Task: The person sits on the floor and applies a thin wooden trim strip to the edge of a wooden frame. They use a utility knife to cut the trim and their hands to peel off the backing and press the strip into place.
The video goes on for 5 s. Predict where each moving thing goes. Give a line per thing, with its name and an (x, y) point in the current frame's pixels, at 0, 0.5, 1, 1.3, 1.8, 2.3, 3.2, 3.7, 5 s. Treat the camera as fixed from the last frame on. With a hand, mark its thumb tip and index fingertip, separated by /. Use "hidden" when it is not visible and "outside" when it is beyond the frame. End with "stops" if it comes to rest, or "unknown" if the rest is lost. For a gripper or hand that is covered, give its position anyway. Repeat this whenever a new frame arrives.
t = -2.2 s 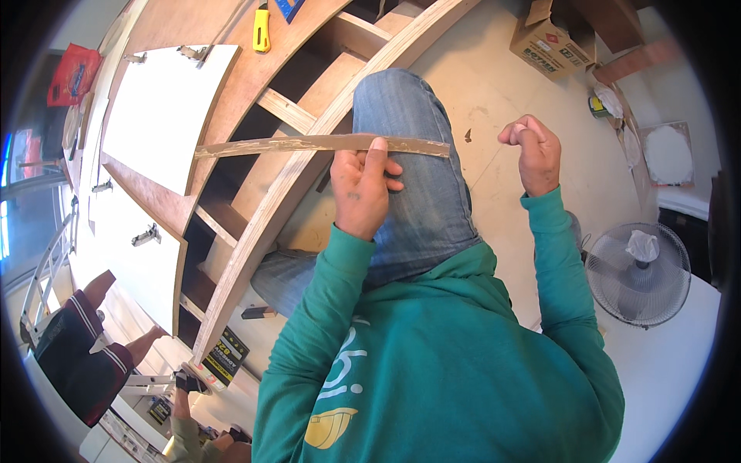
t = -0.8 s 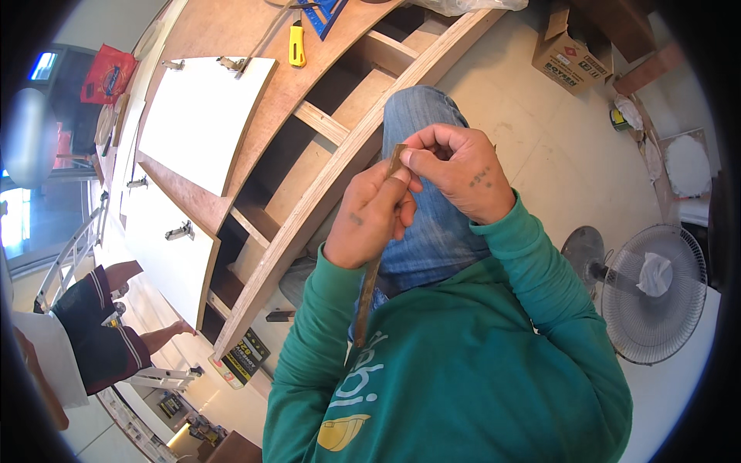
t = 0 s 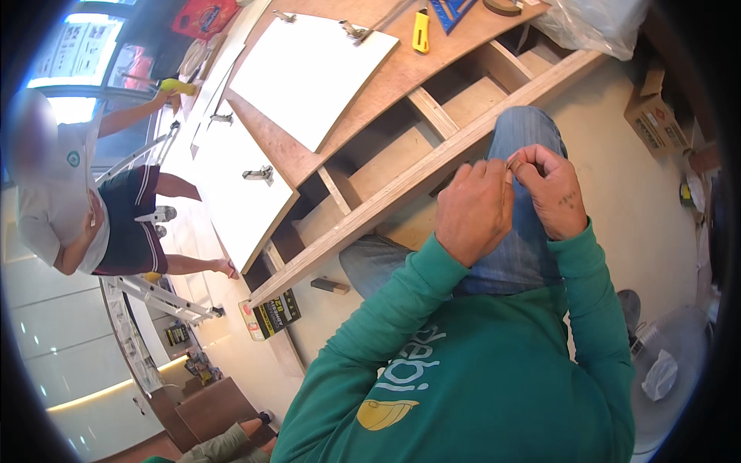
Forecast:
thin brown wooden trim strip: (509, 174) (493, 148) (497, 159) (499, 162) (497, 186) (518, 163) (542, 174) (502, 213) (540, 164)
left hand: (504, 177)/(499, 175) (486, 159)/(479, 150) (491, 163)/(485, 159) (491, 163)/(485, 158) (481, 153)/(477, 155) (515, 164)/(510, 159) (529, 168)/(527, 167) (522, 158)/(520, 149) (532, 171)/(536, 157)
right hand: (508, 161)/(505, 162) (501, 155)/(501, 155) (503, 168)/(508, 165) (504, 166)/(509, 167) (523, 161)/(524, 166) (520, 170)/(524, 173) (553, 170)/(552, 173) (552, 167)/(542, 166) (548, 160)/(542, 160)

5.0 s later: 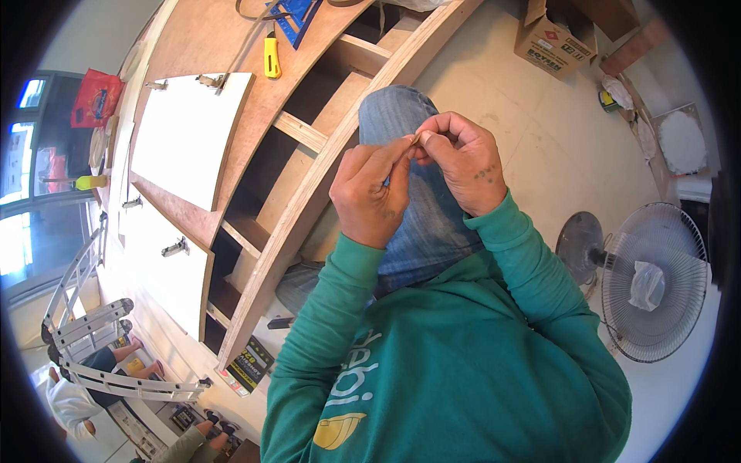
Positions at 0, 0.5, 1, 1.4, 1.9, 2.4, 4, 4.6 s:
thin brown wooden trim strip: (415, 141) (410, 130) (409, 150) (395, 207) (416, 142) (384, 224) (398, 206) (412, 215)
left hand: (407, 152)/(405, 137) (405, 142)/(395, 131) (403, 137)/(399, 134) (411, 158)/(412, 148) (412, 155)/(411, 142) (405, 139)/(403, 132) (374, 117)/(371, 124) (416, 135)/(413, 126)
right hand: (423, 134)/(417, 135) (425, 125)/(420, 128) (427, 125)/(426, 123) (432, 114)/(427, 116) (427, 132)/(424, 139) (410, 141)/(415, 142) (396, 141)/(401, 136) (428, 125)/(431, 118)

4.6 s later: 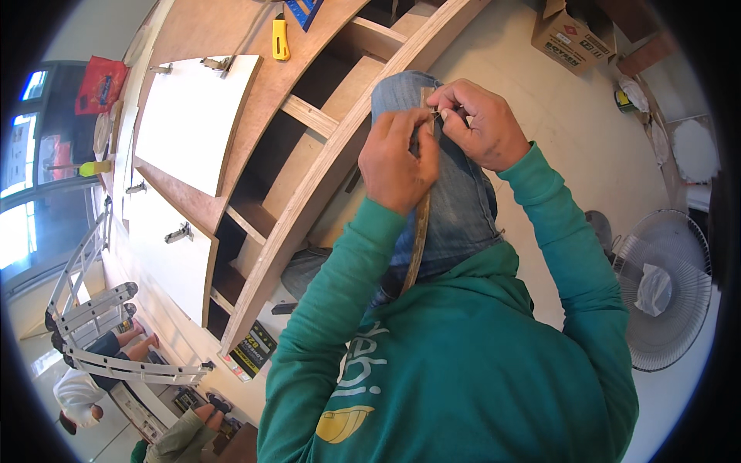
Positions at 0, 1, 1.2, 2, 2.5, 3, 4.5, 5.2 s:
thin brown wooden trim strip: (424, 206) (414, 224) (418, 213) (401, 166) (513, 199) (506, 155) (500, 156) (407, 111)
left hand: (431, 124)/(428, 114) (434, 122)/(425, 111) (432, 119)/(424, 107) (414, 54)/(405, 58) (397, 103)/(400, 95) (379, 96)/(376, 101) (381, 95)/(384, 101) (363, 161)/(357, 162)
right hand: (444, 113)/(448, 106) (435, 101)/(438, 97) (436, 93)/(439, 95) (420, 91)/(417, 79) (420, 116)/(417, 109) (416, 115)/(414, 101) (403, 111)/(404, 100) (419, 114)/(414, 96)

